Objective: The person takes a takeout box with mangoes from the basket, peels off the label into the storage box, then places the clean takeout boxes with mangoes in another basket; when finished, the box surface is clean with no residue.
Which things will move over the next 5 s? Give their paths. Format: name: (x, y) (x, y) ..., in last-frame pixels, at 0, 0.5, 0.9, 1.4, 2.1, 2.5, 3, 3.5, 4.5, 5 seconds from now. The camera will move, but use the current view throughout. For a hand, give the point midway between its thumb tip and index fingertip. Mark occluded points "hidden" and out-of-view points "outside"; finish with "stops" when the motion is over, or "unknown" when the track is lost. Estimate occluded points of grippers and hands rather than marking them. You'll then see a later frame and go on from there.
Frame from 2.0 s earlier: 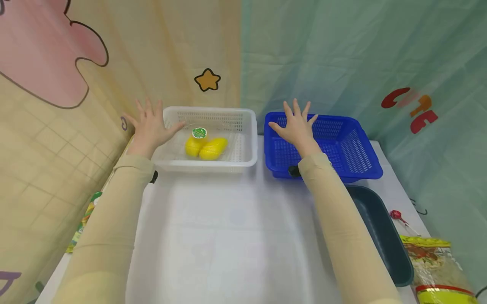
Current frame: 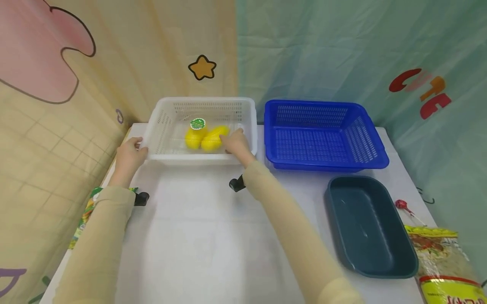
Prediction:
clear plastic takeout box with two mangoes: (205, 137) (201, 124) (233, 161) (262, 203) (260, 208) stops
round green and white sticker label: (198, 123) (198, 111) (230, 152) (257, 193) (256, 199) stops
left hand: (139, 142) (140, 142) (139, 141) (140, 140) (139, 139) (157, 147) (219, 198) stops
right hand: (229, 132) (239, 123) (276, 161) (303, 209) (298, 211) (299, 212) (299, 212) (299, 213) (253, 192) (252, 195)

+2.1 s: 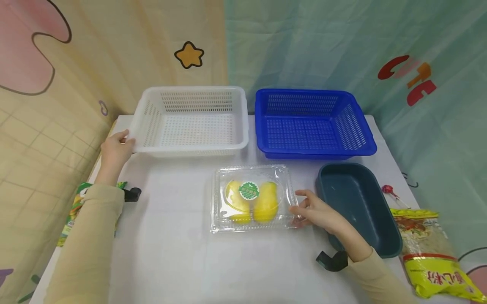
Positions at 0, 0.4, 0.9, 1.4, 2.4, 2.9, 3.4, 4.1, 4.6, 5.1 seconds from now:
round green and white sticker label: (249, 191) (250, 191) (250, 191) (250, 191) (250, 191) (250, 191) (249, 192) (288, 177) (341, 193) (335, 196)
left hand: (125, 133) (145, 141) (212, 191) stops
right hand: (291, 202) (291, 202) (291, 203) (291, 203) (246, 185) (245, 187) (245, 188) (295, 175) (346, 191) (342, 190)

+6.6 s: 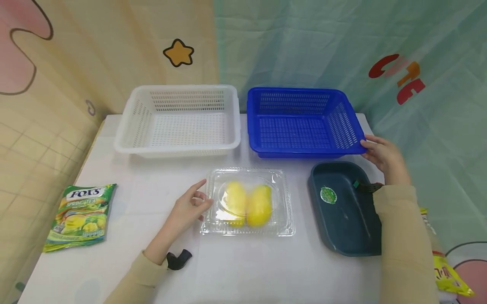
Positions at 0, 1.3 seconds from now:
clear plastic takeout box with two mangoes: (247, 203) (290, 126)
left hand: (206, 191) (264, 116)

